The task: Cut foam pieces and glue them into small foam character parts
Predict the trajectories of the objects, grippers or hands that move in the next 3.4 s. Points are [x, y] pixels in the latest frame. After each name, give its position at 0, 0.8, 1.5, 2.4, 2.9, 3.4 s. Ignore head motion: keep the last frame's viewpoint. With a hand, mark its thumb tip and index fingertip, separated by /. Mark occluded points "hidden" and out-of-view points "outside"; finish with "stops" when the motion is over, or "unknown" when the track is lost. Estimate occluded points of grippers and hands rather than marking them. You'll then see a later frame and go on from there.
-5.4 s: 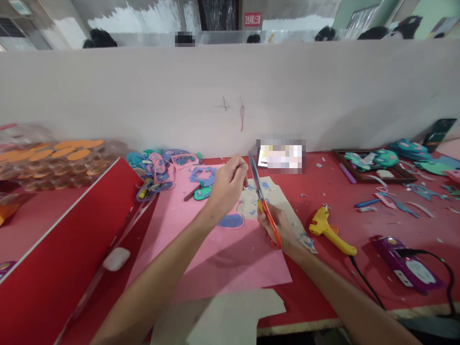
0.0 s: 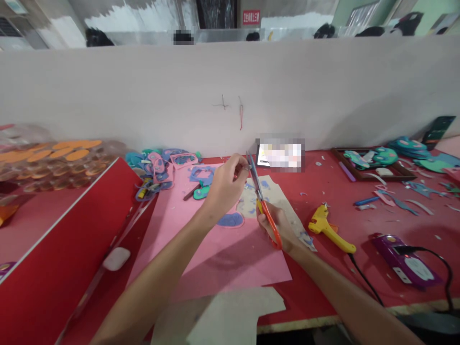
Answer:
tiny light blue foam dot: [249, 167] hidden hidden [221, 215] stops
left hand: [246, 169]/[248, 172] [225, 170]/[225, 174] unknown

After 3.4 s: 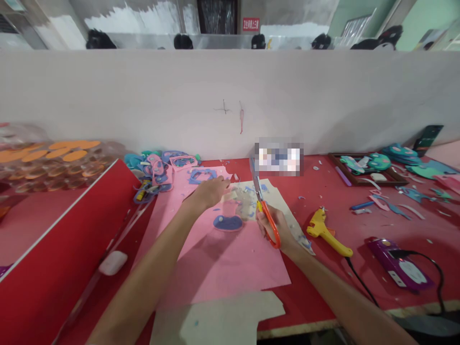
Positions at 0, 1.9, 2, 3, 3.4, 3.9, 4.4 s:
orange and yellow scissors: [261, 201] [271, 196] [269, 198] [262, 204] stops
left hand: [220, 190]/[226, 191] [259, 206]/[261, 202] [258, 202]/[259, 202] [245, 176]/[243, 180] [246, 175]/[246, 179] [245, 173]/[245, 180] [244, 170]/[240, 179]
right hand: [255, 212]/[262, 221] [267, 208]/[266, 214] [265, 210]/[265, 216] [257, 216]/[262, 222] stops

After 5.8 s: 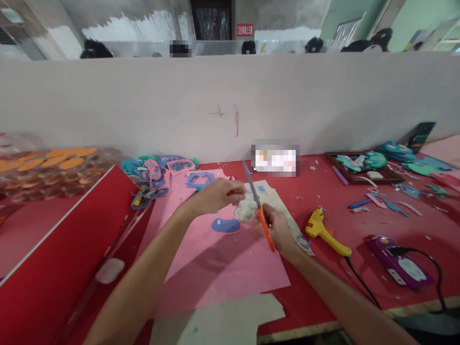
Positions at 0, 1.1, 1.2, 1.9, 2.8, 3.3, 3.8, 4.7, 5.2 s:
small pale foam scrap: [244, 193] [253, 213] stops
left hand: [244, 196]/[244, 202] [248, 217]/[251, 225] [248, 218]/[250, 226] [245, 216]/[245, 223] [251, 216]/[249, 223] [254, 215]/[251, 224] [248, 213]/[249, 221] [250, 215]/[255, 217] [251, 217]/[256, 216]

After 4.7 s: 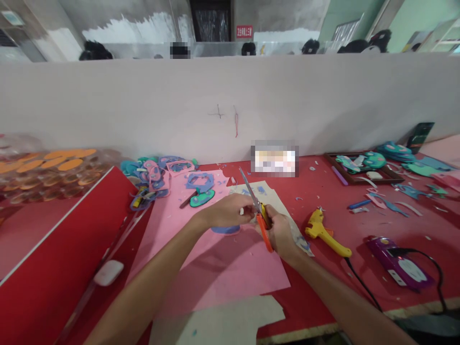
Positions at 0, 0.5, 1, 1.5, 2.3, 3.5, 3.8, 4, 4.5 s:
small pale foam scrap: [254, 214] [254, 214] [257, 213] [258, 212] [256, 214] [254, 215] [248, 203] [241, 199] [247, 199]
left hand: [249, 216]/[254, 218] [251, 218]/[255, 217] [256, 215]/[259, 216] [257, 214]/[259, 216] [254, 218]/[257, 216] [253, 220]/[252, 219] [242, 215]/[242, 214] [238, 208]/[235, 208] [246, 205]/[244, 208]

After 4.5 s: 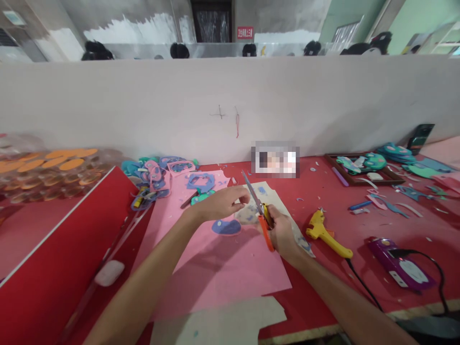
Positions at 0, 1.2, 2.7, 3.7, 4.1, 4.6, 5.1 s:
small pale foam scrap: [248, 199] [258, 210] [249, 178] [250, 178] [251, 179] [247, 176] [244, 175]
left hand: [247, 205]/[245, 209] [261, 212]/[260, 215] [248, 177]/[245, 185] [249, 179]/[248, 186] [250, 179]/[248, 186] [245, 177]/[245, 184] [242, 177]/[244, 182]
right hand: [260, 220]/[267, 223] [260, 223]/[268, 222] [251, 222]/[257, 229] [251, 222]/[258, 228] stops

